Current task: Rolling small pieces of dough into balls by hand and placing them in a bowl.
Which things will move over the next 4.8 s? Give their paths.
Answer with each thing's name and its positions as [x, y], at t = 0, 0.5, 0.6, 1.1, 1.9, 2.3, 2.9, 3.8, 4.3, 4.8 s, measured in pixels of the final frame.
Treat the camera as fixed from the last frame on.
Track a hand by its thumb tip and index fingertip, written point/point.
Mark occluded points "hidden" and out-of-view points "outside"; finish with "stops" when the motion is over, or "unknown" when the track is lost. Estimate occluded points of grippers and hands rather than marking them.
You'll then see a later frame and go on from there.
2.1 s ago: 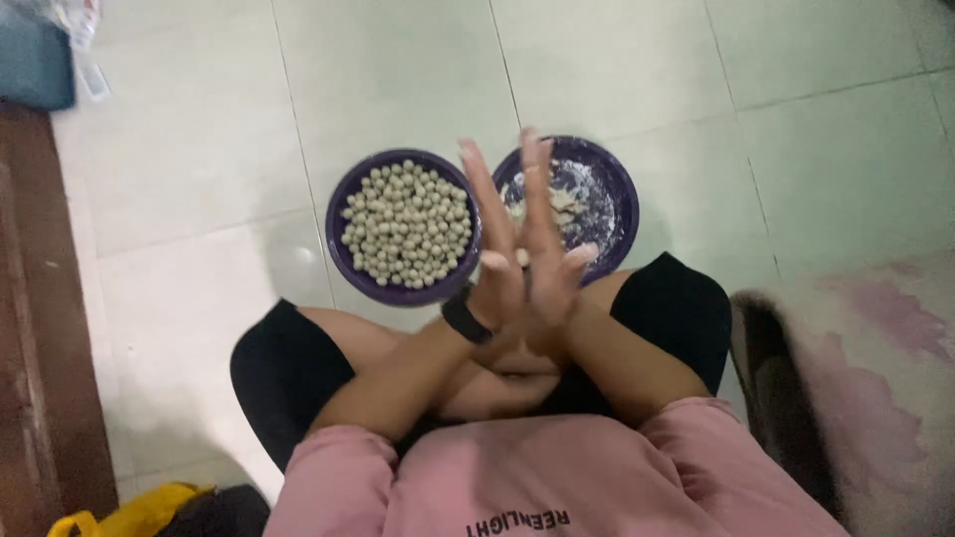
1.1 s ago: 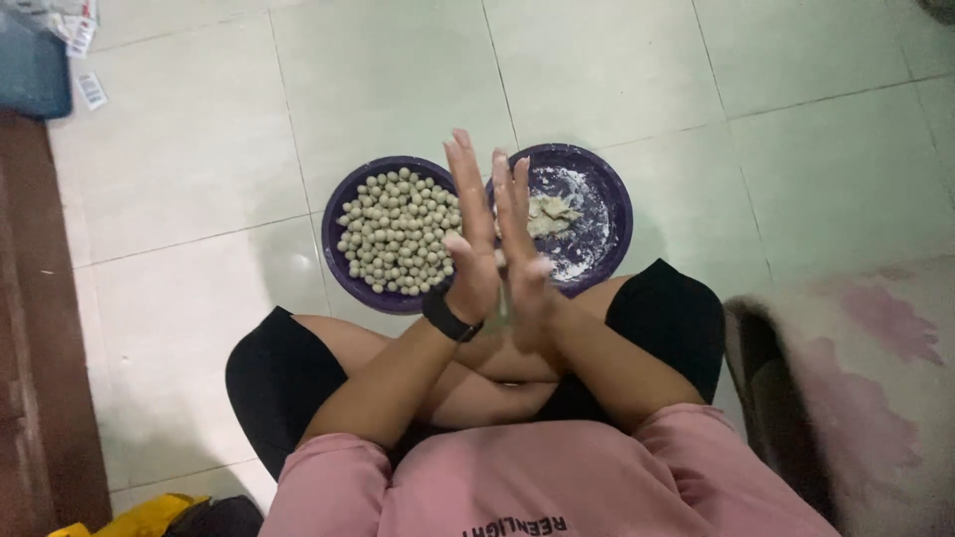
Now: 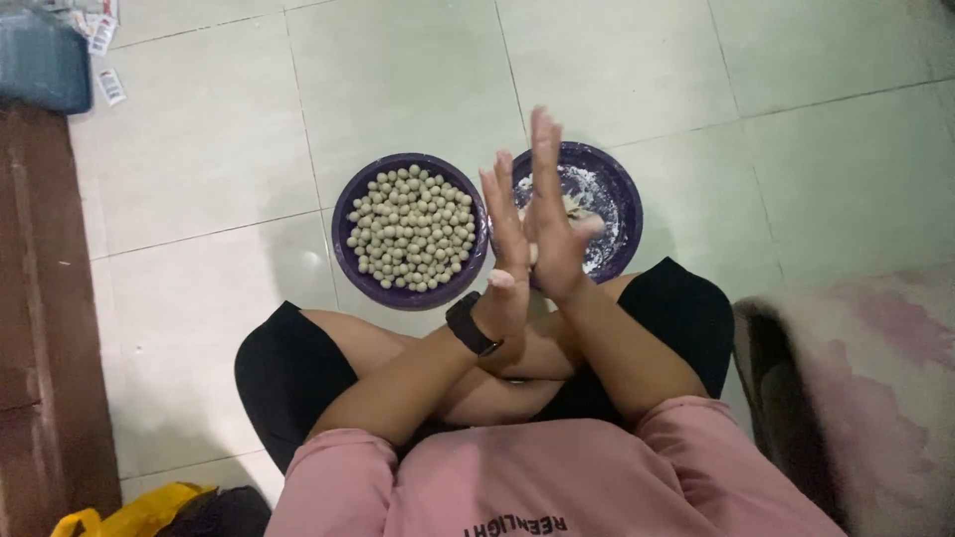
small dough ball: [533, 254] [510, 257] [536, 256] [507, 269] [530, 259] [524, 257] [518, 260] [503, 271] [528, 263] [506, 261]
left hand: [512, 267]/[487, 159] [462, 249]/[453, 148] [482, 268]/[474, 165] [475, 250]/[458, 158] [490, 261]/[476, 170] [516, 262]/[477, 172] [484, 243]/[471, 161] [480, 241]/[471, 158] [506, 245]/[491, 169] [472, 221]/[475, 149]
right hand: [581, 249]/[538, 137] [563, 277]/[520, 155] [578, 251]/[536, 129] [553, 290]/[511, 174] [556, 243]/[521, 151] [553, 242]/[516, 138] [557, 247]/[519, 135] [564, 251]/[533, 149] [533, 245]/[528, 146] [556, 293]/[511, 168]

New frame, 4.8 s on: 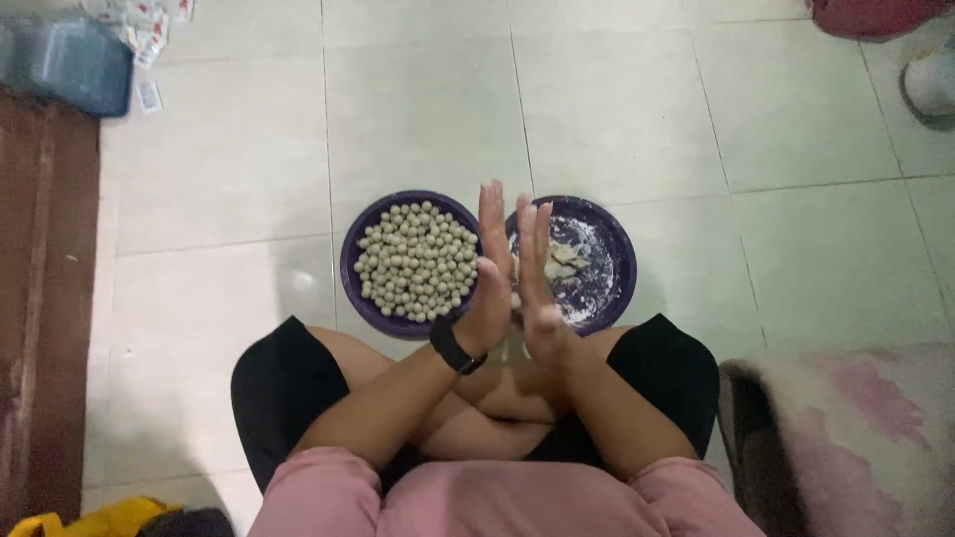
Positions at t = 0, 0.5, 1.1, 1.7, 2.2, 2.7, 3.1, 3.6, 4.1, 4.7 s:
small dough ball: [515, 300] [524, 310] [525, 299] [505, 290] [491, 283] [475, 245] [468, 238] [461, 230] hidden hidden
left hand: [485, 259]/[492, 193] [497, 310]/[483, 219] [479, 282]/[490, 200] [488, 307]/[499, 209] [435, 265]/[446, 179] [443, 201]/[453, 174] [465, 213]/[451, 212] [475, 227]/[455, 222] [568, 238]/[564, 241] [561, 244]/[558, 246]
right hand: [562, 334]/[528, 214] [571, 334]/[553, 220] [566, 331]/[548, 217] [569, 264]/[565, 190] [538, 275]/[530, 213] [493, 202]/[492, 163] [471, 227]/[478, 197] [526, 215]/[523, 205] [602, 245]/[599, 238] [584, 252]/[584, 249]

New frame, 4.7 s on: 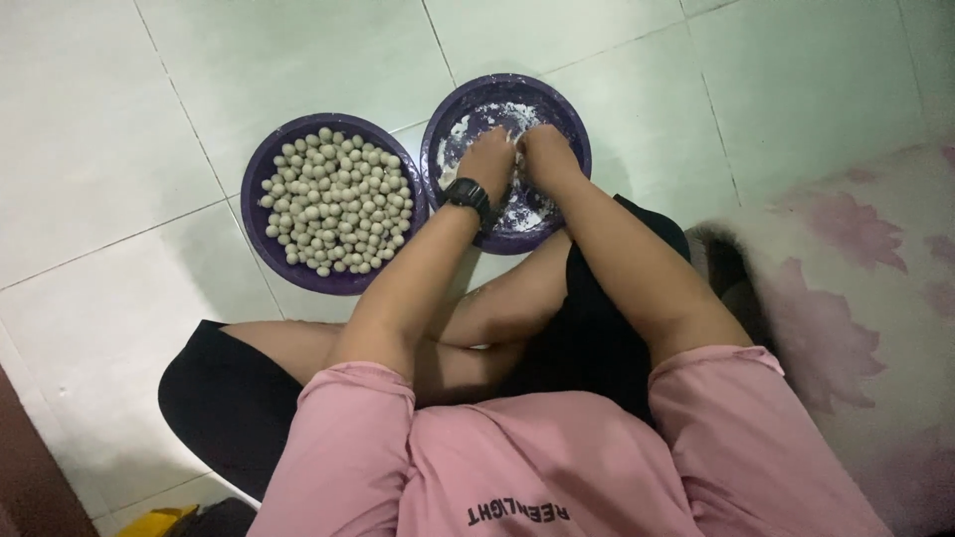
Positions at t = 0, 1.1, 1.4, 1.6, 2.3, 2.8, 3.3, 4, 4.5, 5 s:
small dough ball: hidden [516, 152] [510, 155] [492, 155] [489, 152] [503, 154] [492, 185] [470, 252] [465, 254] [460, 257]
left hand: [500, 157]/[498, 160] [512, 162]/[506, 155] [507, 162]/[496, 158] [493, 163]/[479, 156] [481, 159]/[478, 148] [438, 144]/[449, 137] [433, 137]/[453, 112] [404, 213]/[391, 127] [399, 245]/[342, 143] [401, 274]/[364, 160]
right hand: [526, 162]/[527, 159] [526, 161]/[529, 151] [516, 166]/[512, 151] [507, 174]/[502, 151] [505, 169]/[505, 149] [506, 161]/[509, 148] [451, 213]/[441, 189] [468, 197]/[460, 88] [465, 254]/[449, 135] [476, 230]/[450, 104]

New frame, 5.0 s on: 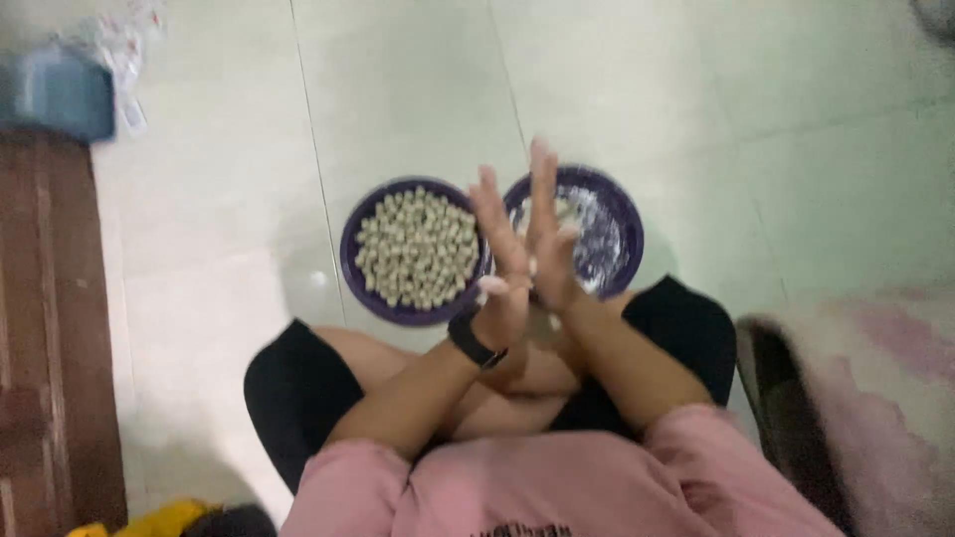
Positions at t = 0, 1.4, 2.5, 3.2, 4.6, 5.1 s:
small dough ball: [531, 268] [517, 273] [534, 264] [524, 274] [511, 267] [509, 271]
left hand: [479, 276]/[461, 185] [475, 263]/[466, 159] [479, 274]/[475, 175] [475, 256]/[476, 162] [463, 262]/[461, 173] [453, 251]/[458, 162]
right hand: [552, 243]/[544, 147] [581, 282]/[579, 172] [586, 249]/[582, 144] [581, 268]/[572, 148] [554, 259]/[526, 159] [561, 276]/[539, 168]

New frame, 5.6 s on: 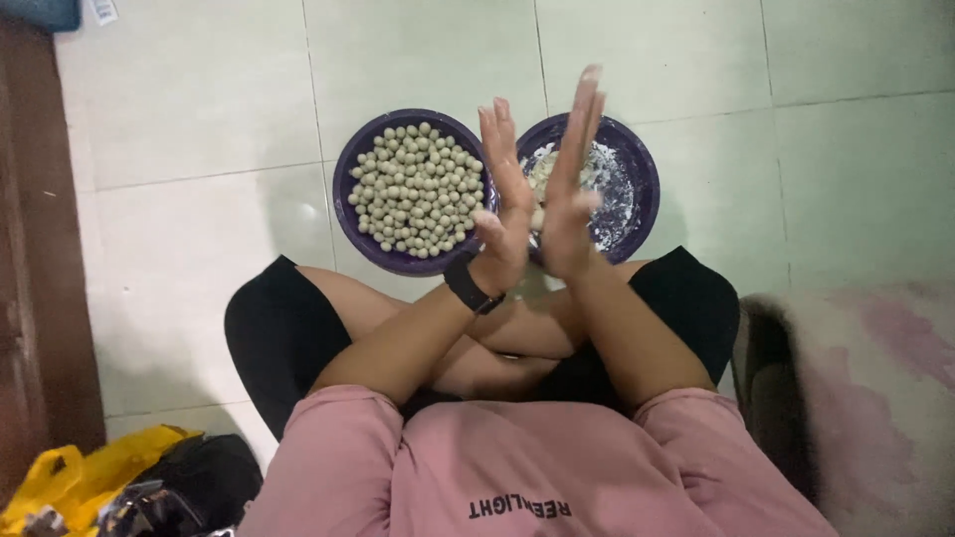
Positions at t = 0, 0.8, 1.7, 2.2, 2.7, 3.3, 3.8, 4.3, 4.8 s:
small dough ball: [537, 218] [535, 220] [544, 207] [491, 184] [463, 146] [430, 103] hidden hidden hidden
large dough lump: [545, 173] [545, 173] [545, 173] [545, 173] [545, 173] [545, 173] [601, 146] [593, 152] [578, 163]
left hand: [473, 216]/[484, 107] [465, 209]/[478, 104] [466, 192]/[507, 110] [465, 116]/[501, 124] [484, 137]/[492, 134] [446, 101]/[435, 91] [584, 150]/[579, 128] [567, 161]/[564, 145] [566, 206]/[573, 182]
right hand: [577, 209]/[574, 99] [576, 227]/[561, 116] [599, 155]/[585, 86] [517, 117]/[512, 90] [484, 135]/[488, 109] [591, 98]/[589, 87] [619, 148]/[606, 133] [594, 162]/[598, 148] [593, 182]/[589, 162]

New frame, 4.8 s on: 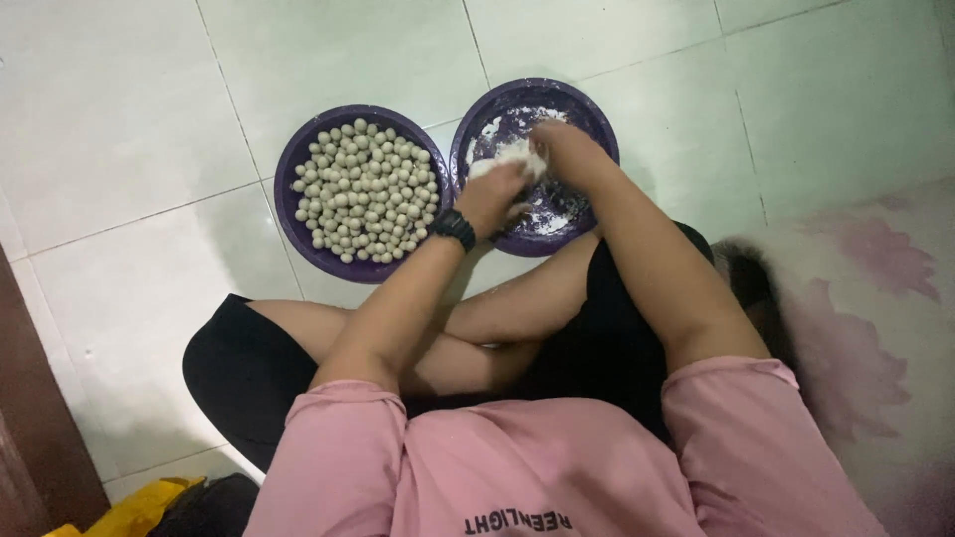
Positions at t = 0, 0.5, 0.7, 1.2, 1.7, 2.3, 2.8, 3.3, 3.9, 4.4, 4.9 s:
large dough lump: [516, 160] [519, 164] [517, 160] [513, 169] [516, 162] [511, 177] [514, 176] [516, 198] stops
small dough piece: hidden hidden hidden hidden hidden hidden hidden [532, 157] [501, 169] [508, 171] [521, 168]
left hand: [522, 197]/[525, 172] [512, 181]/[503, 166] [507, 180]/[502, 164] [528, 190]/[518, 192] [529, 175]/[529, 180] [524, 197]/[529, 193] [525, 179]/[531, 177] [526, 160]/[519, 157] [499, 177]/[488, 169] [502, 180]/[496, 163] [511, 182]/[511, 158]
right hand: [545, 168]/[537, 149] [542, 182]/[544, 167] [540, 174]/[541, 162] [539, 182]/[534, 168] [550, 179]/[551, 174] [543, 196]/[549, 190] [537, 182]/[550, 184] [533, 172]/[539, 164] [506, 169]/[506, 166] [511, 173]/[520, 163] [520, 186]/[531, 163]

